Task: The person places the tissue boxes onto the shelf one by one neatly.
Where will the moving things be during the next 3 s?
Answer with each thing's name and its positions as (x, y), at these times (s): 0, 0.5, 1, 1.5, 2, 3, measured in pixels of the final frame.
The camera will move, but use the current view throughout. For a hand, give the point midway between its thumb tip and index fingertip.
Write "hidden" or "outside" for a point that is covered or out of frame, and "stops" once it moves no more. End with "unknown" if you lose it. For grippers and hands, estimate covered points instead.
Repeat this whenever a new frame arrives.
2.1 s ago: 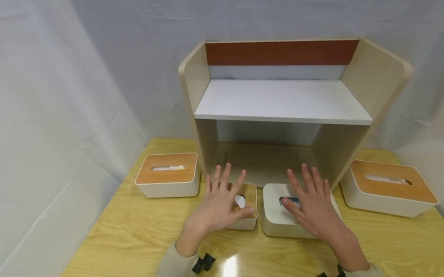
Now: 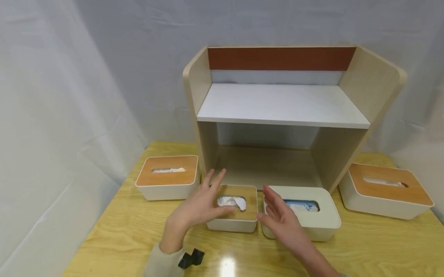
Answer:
small white tissue box with bamboo lid: (232, 209) (232, 209) (233, 208) (232, 206) (233, 201) (233, 185)

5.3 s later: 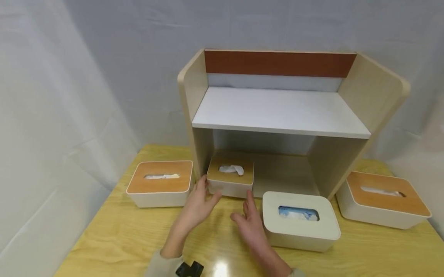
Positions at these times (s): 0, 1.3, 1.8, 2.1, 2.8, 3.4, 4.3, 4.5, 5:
left hand: (207, 182) (210, 181) (211, 181) (212, 181) (215, 181) (227, 184) (250, 201) (253, 204) (257, 210)
right hand: (235, 198) (235, 193) (235, 193) (234, 190) (244, 182) (259, 180) (299, 206) (305, 207) (312, 207)

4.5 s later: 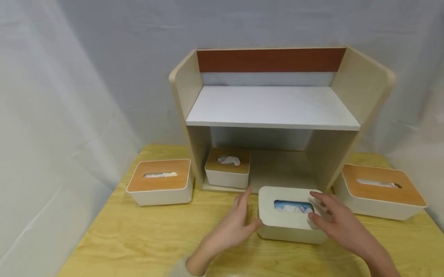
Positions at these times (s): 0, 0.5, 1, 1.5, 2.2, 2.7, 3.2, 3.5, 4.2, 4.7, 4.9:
cream tissue box with blue tissue pack: (295, 214) (294, 213) (295, 214) (294, 213) (291, 212) (289, 207) (286, 201) (283, 198) (282, 194) (281, 188) (281, 187)
left hand: (249, 199) (253, 205) (257, 206) (256, 203) (254, 202) (253, 199) (248, 196) (246, 192) (246, 187) (245, 183) (245, 182)
right hand: (300, 201) (307, 201) (311, 205) (311, 207) (311, 206) (310, 204) (305, 200) (302, 197) (301, 193) (300, 189) (300, 188)

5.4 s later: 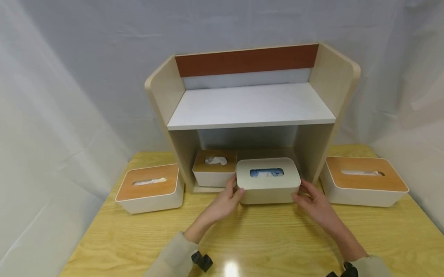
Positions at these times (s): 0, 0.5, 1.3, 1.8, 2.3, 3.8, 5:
cream tissue box with blue tissue pack: (268, 180) (267, 178) (267, 176) (266, 173) (267, 170) stops
left hand: (233, 179) (233, 181) (241, 196) (241, 193) (237, 190) (246, 191) (313, 208)
right hand: (287, 184) (289, 185) (286, 187) (285, 185) (285, 183) (286, 183) (365, 194)

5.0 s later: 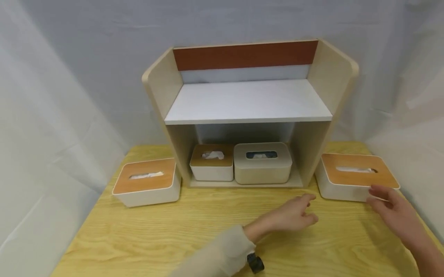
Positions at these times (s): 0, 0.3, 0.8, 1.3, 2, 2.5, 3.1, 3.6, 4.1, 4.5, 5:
large white tissue box with orange wooden lid: (357, 177) (357, 177) (358, 178) (358, 178) (358, 178) (359, 180) (360, 188) (362, 195) (361, 203) (354, 208) (339, 209)
left hand: (308, 203) (314, 194) (320, 190) (322, 187) (322, 189) (324, 191) (326, 200) (326, 208) (324, 220) (316, 226) (304, 228)
right hand: (358, 190) (381, 187) (374, 177) (368, 178) (364, 179) (364, 181) (365, 189) (365, 195) (370, 205) (366, 209) (355, 212)

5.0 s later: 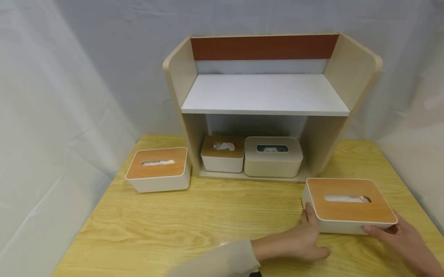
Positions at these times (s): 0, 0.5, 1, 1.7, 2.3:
large white tissue box with orange wooden lid: (348, 205) (334, 202) (329, 198) (331, 196) hidden
left hand: (312, 222) (295, 218) (284, 212) (277, 206) unknown
right hand: (363, 209) (349, 209) (345, 208) (348, 214) unknown

